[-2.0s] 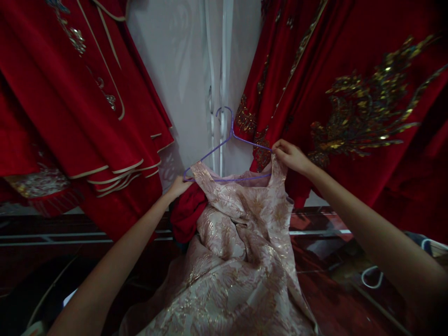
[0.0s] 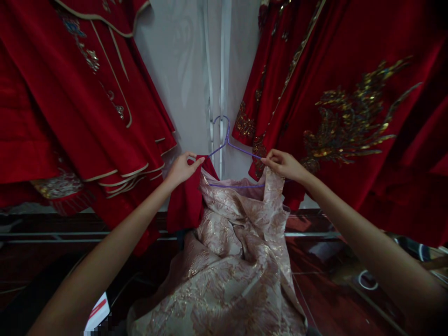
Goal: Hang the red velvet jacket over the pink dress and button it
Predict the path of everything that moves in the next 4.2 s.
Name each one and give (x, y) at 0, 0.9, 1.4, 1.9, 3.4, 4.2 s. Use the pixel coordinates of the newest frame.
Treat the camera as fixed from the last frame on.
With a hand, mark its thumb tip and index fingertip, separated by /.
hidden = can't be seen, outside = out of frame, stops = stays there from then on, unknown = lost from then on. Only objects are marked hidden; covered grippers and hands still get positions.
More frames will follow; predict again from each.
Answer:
pink brocade dress: (234, 259) (232, 251) (231, 256) (231, 281) stops
red velvet jacket: (186, 198) (185, 195) (193, 195) (222, 173) (231, 191) (231, 191)
purple clothes hanger: (230, 157) (228, 157) (227, 158) (230, 156) (226, 144) (226, 144)
left hand: (203, 160)/(199, 159) (204, 151)/(208, 155) (206, 152)/(208, 154) (207, 155)/(208, 154) (229, 188)/(227, 179) (226, 188)/(228, 185)
right hand: (262, 160)/(269, 164) (227, 171)/(223, 177) (231, 174)/(228, 169) (283, 152)/(277, 148) (233, 187)/(237, 182) (233, 185)/(235, 183)

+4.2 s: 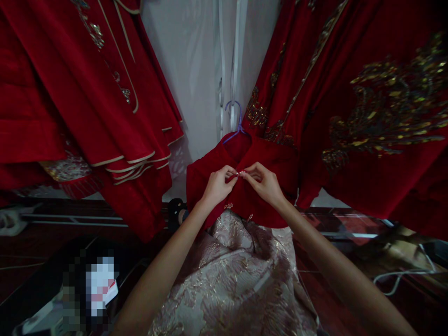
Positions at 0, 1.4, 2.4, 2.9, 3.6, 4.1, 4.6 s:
left hand: (236, 179)/(238, 175) (242, 181)/(243, 180) (230, 190)/(228, 180) (232, 196)/(234, 189) (211, 197)/(210, 193) (211, 193)/(209, 189) (211, 191)/(208, 189)
right hand: (244, 175)/(246, 174) (244, 180)/(244, 171) (235, 196)/(241, 187) (238, 209)/(243, 203) (219, 193)/(220, 185) (219, 190)/(218, 189) (221, 191)/(219, 189)

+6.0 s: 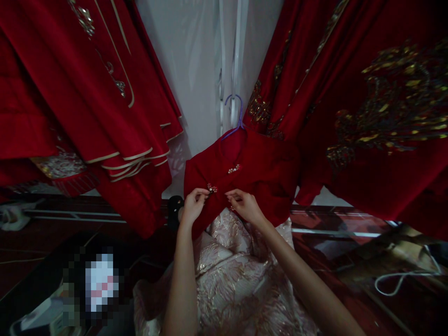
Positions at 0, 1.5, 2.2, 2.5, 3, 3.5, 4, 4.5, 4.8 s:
left hand: (206, 195)/(208, 193) (226, 221)/(222, 221) (223, 218)/(218, 214) (224, 218)/(222, 217) (225, 218)/(223, 216) (220, 220)/(220, 214) (228, 220)/(222, 217) (229, 219)/(225, 216) (229, 215)/(225, 215)
right hand: (231, 197)/(227, 196) (228, 214)/(227, 210) (231, 214)/(229, 210) (230, 213)/(228, 209) (230, 213)/(227, 211) (237, 209)/(235, 208) (235, 217)/(233, 212) stops

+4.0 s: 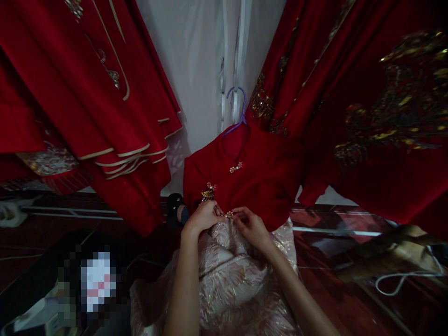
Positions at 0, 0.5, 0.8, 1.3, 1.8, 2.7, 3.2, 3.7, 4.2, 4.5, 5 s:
pink brocade dress: (232, 278) (232, 278) (232, 278) (232, 278) (232, 278) (232, 278) (232, 278) (232, 278) (232, 278) (232, 278) (253, 262)
red velvet jacket: (242, 179) (243, 179) (243, 179) (244, 179) (244, 181) (246, 179) (250, 182) (252, 182) (251, 151) (252, 143) (241, 157)
left hand: (228, 220)/(222, 217) (229, 219)/(225, 216) (230, 215)/(225, 215) (231, 214)/(223, 203) (213, 189)/(215, 189) (232, 171)/(233, 173) (239, 170)/(238, 169) (235, 163)/(231, 164) (205, 164)/(202, 171) unknown
right hand: (235, 217)/(233, 212) (233, 216)/(233, 215) (234, 216)/(234, 214) (236, 215)/(236, 214) (243, 221)/(241, 221) (235, 227)/(233, 227) (235, 229)/(233, 228) (240, 207)/(239, 206) (254, 158)/(269, 148) (282, 140)/(291, 142) (298, 139)/(295, 146)

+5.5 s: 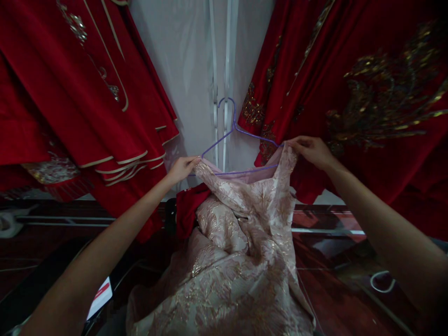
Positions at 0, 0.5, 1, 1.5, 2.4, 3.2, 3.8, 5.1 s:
pink brocade dress: (237, 254) (234, 262) (237, 258) (241, 262) (235, 254) (235, 252) (236, 252) (229, 261)
red velvet jacket: (189, 207) (189, 207) (189, 207) (189, 207) (189, 207) (190, 211) (186, 196) (191, 186)
left hand: (200, 160)/(202, 160) (216, 183)/(217, 186) (235, 185)/(234, 185) (249, 186)/(252, 186) (187, 173)/(189, 175) (196, 195)/(197, 185) (195, 154)/(194, 156) (204, 144)/(207, 151)
right hand: (290, 143)/(287, 144) (290, 178)/(287, 180) (309, 153)/(306, 154) (288, 141)/(286, 144) (281, 136)/(281, 140) (280, 138)/(281, 143) (280, 142)/(283, 147) (230, 160)/(229, 171)

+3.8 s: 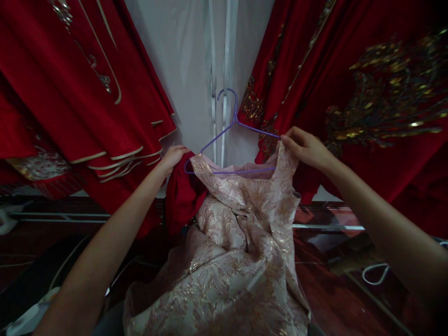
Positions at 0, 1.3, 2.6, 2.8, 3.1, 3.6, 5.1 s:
pink brocade dress: (234, 252) (227, 262) (230, 281) stops
red velvet jacket: (183, 194) (187, 184) (214, 164) (219, 168) (228, 167) (238, 172) (235, 171)
purple clothes hanger: (234, 138) (231, 142) (235, 138) (234, 138) (232, 137) (230, 123) (230, 123)
left hand: (193, 150)/(192, 152) (201, 140)/(205, 147) (203, 143)/(205, 148) (202, 144)/(204, 150) (202, 145)/(203, 152) (229, 168)/(229, 172) (233, 176)/(232, 171)
right hand: (280, 138)/(283, 144) (229, 156)/(227, 167) (325, 131)/(316, 127) (294, 144)/(300, 137) (246, 157)/(253, 161) (232, 166)/(236, 169) (236, 174)/(234, 165)

